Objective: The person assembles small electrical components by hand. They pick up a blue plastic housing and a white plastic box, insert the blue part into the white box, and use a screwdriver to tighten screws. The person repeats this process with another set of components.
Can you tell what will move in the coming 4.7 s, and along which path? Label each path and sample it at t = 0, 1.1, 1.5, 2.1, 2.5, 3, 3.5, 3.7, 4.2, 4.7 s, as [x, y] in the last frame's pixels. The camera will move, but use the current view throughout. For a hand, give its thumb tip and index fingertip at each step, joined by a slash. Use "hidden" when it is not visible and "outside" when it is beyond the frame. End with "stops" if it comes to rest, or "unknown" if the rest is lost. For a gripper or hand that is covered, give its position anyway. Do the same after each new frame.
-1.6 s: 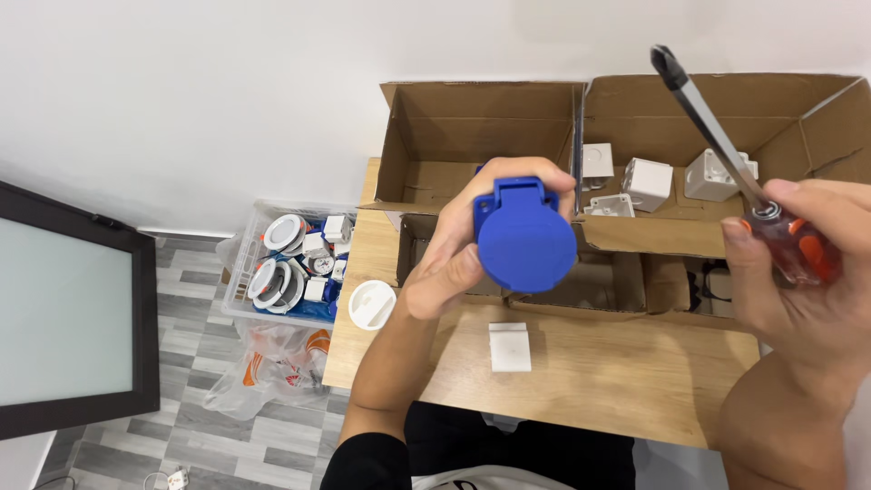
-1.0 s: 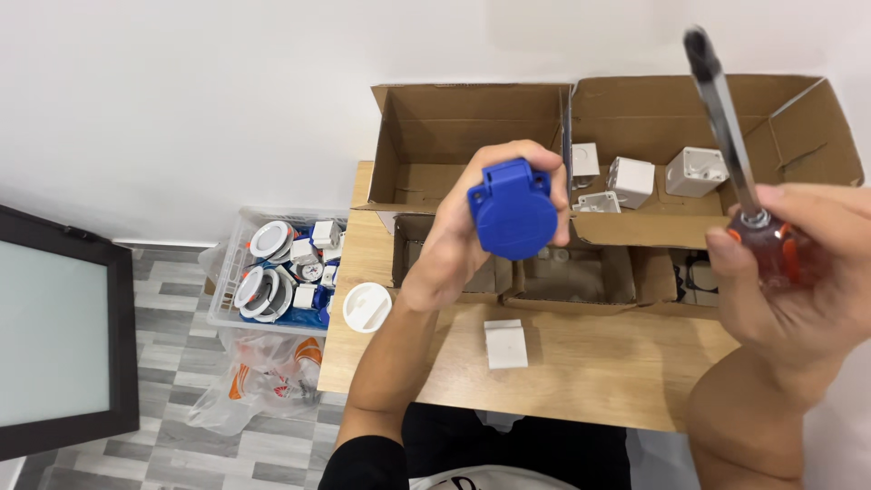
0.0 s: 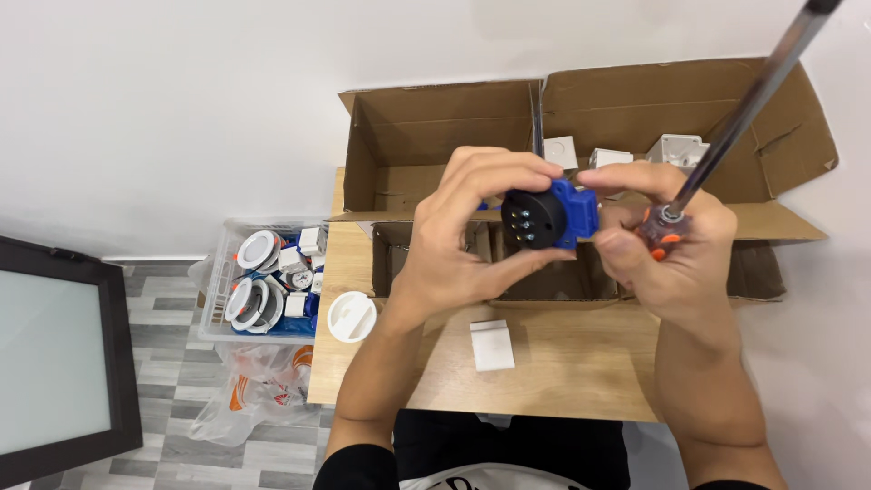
blue socket with round lid and black back: [548, 216] [569, 211] [573, 219] [568, 230] [573, 218] [556, 220] [484, 187] [488, 198] [411, 206] [411, 206]
orange-handled screwdriver: [671, 214] [677, 207] [683, 208] [670, 222] [653, 208] [634, 208] [685, 177] [749, 170] [824, 174] [849, 247]
white plastic box: [491, 344] [491, 344] [491, 344] [491, 344] [491, 344] [491, 344] [491, 344] [491, 344] [509, 355] [525, 364]
left hand: [575, 255]/[548, 183] [572, 262]/[538, 178] [573, 265]/[544, 175] [545, 245]/[548, 190] [550, 245]/[543, 207] [554, 245]/[544, 165] [503, 196]/[498, 158] [494, 182]/[493, 176] [538, 384]/[548, 339] [524, 394]/[551, 337]
right hand: [605, 232]/[591, 176] [608, 211]/[613, 180] [611, 216]/[613, 183] [591, 234]/[602, 196] [592, 225]/[599, 166] [573, 237]/[601, 194] [631, 187]/[671, 148] [686, 175]/[726, 154] [756, 177]/[772, 169] [751, 199]/[763, 226]

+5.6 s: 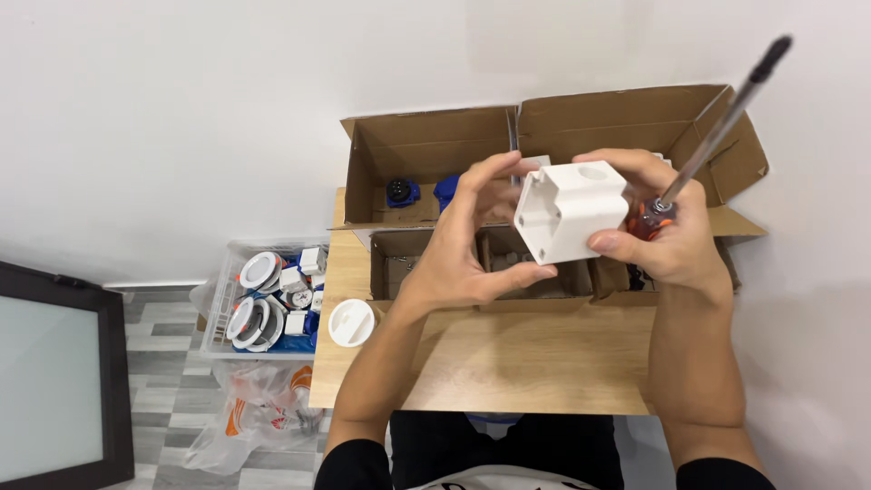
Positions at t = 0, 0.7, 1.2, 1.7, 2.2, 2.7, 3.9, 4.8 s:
orange-handled screwdriver: [661, 206] [634, 217] [629, 228] [640, 238] [642, 240] [645, 243] [642, 247] [616, 263]
white plastic box: [570, 211] [551, 220] [555, 221] [555, 222] [553, 224] [554, 225] [550, 210] [529, 208]
left hand: [552, 273]/[516, 156] [559, 272]/[513, 195] [563, 278]/[510, 208] [562, 286]/[501, 223] [558, 291]/[494, 234] [554, 289]/[494, 231] [526, 268]/[492, 220] [541, 261]/[486, 176]
right hand: [593, 237]/[588, 163] [567, 230]/[576, 176] [564, 246]/[574, 175] [582, 271]/[574, 177] [580, 269]/[574, 177] [579, 274]/[583, 179] [561, 270]/[599, 182] [562, 227]/[557, 225]

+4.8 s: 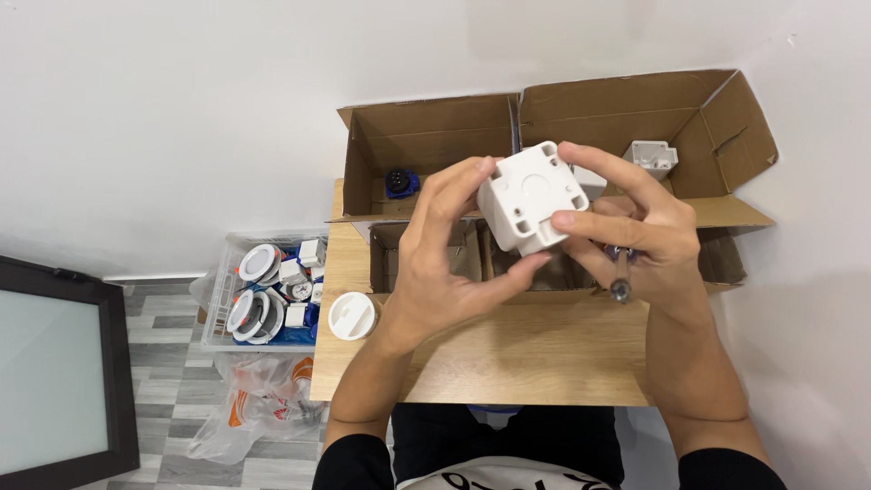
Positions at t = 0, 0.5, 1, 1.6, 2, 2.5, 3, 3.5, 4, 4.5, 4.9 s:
orange-handled screwdriver: [621, 255] [638, 241] [621, 247] [617, 239] [618, 234] [631, 236] [628, 234] [631, 236] [629, 235] [625, 233] [622, 229]
white plastic box: [532, 199] [503, 223] [517, 226] [513, 228] stops
left hand: [543, 253]/[486, 166] [529, 269]/[487, 186] [534, 263]/[511, 203] [537, 250]/[522, 214] [543, 252]/[528, 224] [550, 259]/[535, 235] [548, 255]/[534, 232] [548, 260]/[538, 232] [545, 253]/[541, 234] [545, 254]/[541, 238] [547, 262]/[518, 212]
right hand: [564, 218]/[559, 216] [567, 244]/[568, 165] [560, 252]/[549, 185] [557, 246]/[542, 188] [557, 251]/[546, 198] [569, 258]/[551, 207] [566, 255]/[549, 202] [565, 256]/[552, 204] [563, 255]/[551, 204] [563, 256]/[547, 208] [563, 249]/[542, 202]

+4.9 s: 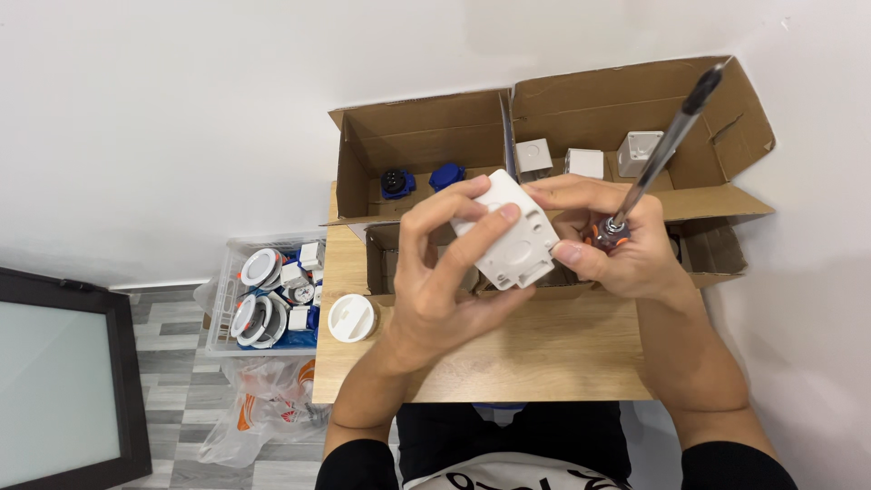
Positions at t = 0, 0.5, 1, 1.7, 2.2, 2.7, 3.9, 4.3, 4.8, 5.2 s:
orange-handled screwdriver: [614, 225] [612, 205] [605, 131] [698, 109] [708, 107] [617, 193] [562, 333] [566, 326] [578, 330] [583, 327]
white plastic box: [508, 231] [521, 202] [583, 130] [610, 155] stops
white box with blue socket attached: hidden hidden hidden hidden hidden hidden [342, 313] [328, 314] [239, 370] [418, 380]
left hand: [538, 261]/[505, 213] [536, 235]/[502, 171] [530, 214]/[516, 173] [566, 269]/[558, 227] [597, 445]/[609, 411] outside [348, 317]/[331, 303] [335, 316]/[324, 302] [227, 382]/[231, 348] [430, 390]/[410, 347]
right hand: [554, 247]/[533, 200] [541, 231]/[544, 175] [577, 156]/[589, 116] [682, 117]/[662, 98] [652, 108]/[672, 95] [591, 224]/[574, 196] [565, 339]/[564, 325] [567, 331]/[566, 319] [585, 339]/[589, 328] [521, 399]/[520, 379]

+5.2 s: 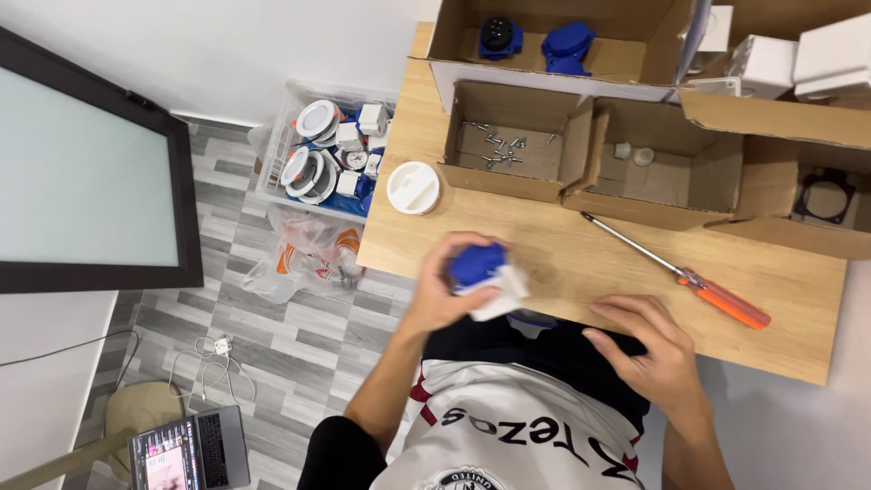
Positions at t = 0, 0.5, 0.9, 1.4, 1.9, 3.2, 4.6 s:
white box with blue socket attached: [487, 279] [579, 282] [579, 280] [575, 279] [577, 280] [582, 279] [587, 278]
small white plastic cap: hidden [611, 282] hidden hidden hidden hidden [657, 236]
left hand: [499, 293]/[487, 243] [587, 312]/[560, 273] [587, 306]/[568, 270] stops
right hand: [589, 328]/[596, 309] [602, 294]/[612, 274] [596, 284]/[590, 282] [592, 289]/[587, 280] [596, 296]/[594, 279] [598, 294]/[588, 277] [652, 250]/[657, 239]

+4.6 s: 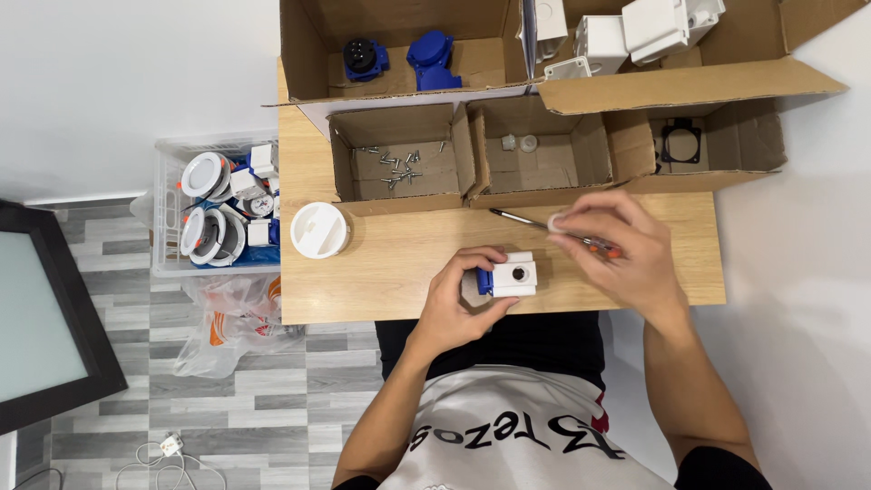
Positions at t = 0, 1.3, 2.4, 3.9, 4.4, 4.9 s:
orange-handled screwdriver: [591, 242] [591, 242] [631, 281] [613, 275] stops
white box with blue socket attached: [508, 276] [466, 256] [480, 260] stops
left hand: [517, 299]/[491, 272] [490, 276]/[482, 243] [497, 279]/[472, 263] [493, 283]/[466, 268] stops
right hand: [555, 235]/[556, 225] [624, 243]/[638, 228] [683, 279]/[689, 273] [647, 288]/[653, 256] [658, 284]/[670, 271] [655, 269]/[646, 265]

